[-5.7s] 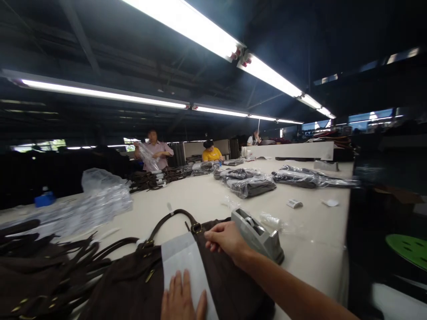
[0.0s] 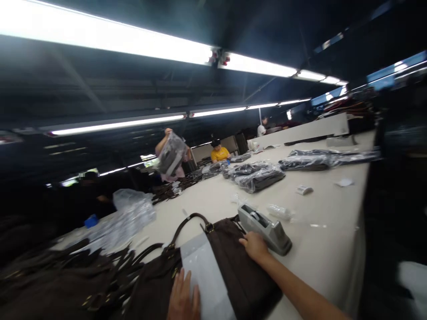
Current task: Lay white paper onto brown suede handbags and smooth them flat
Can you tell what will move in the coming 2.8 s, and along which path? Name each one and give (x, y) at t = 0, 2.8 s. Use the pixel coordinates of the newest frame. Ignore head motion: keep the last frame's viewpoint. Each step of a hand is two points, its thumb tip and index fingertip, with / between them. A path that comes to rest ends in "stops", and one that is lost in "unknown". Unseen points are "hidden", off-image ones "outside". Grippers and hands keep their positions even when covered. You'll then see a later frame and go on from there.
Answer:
brown suede handbag: (204, 280) (201, 246)
white paper strip: (206, 277) (200, 248)
left hand: (190, 285)/(189, 272) (165, 265)/(179, 251)
right hand: (241, 239)/(245, 243) (237, 223)/(233, 218)

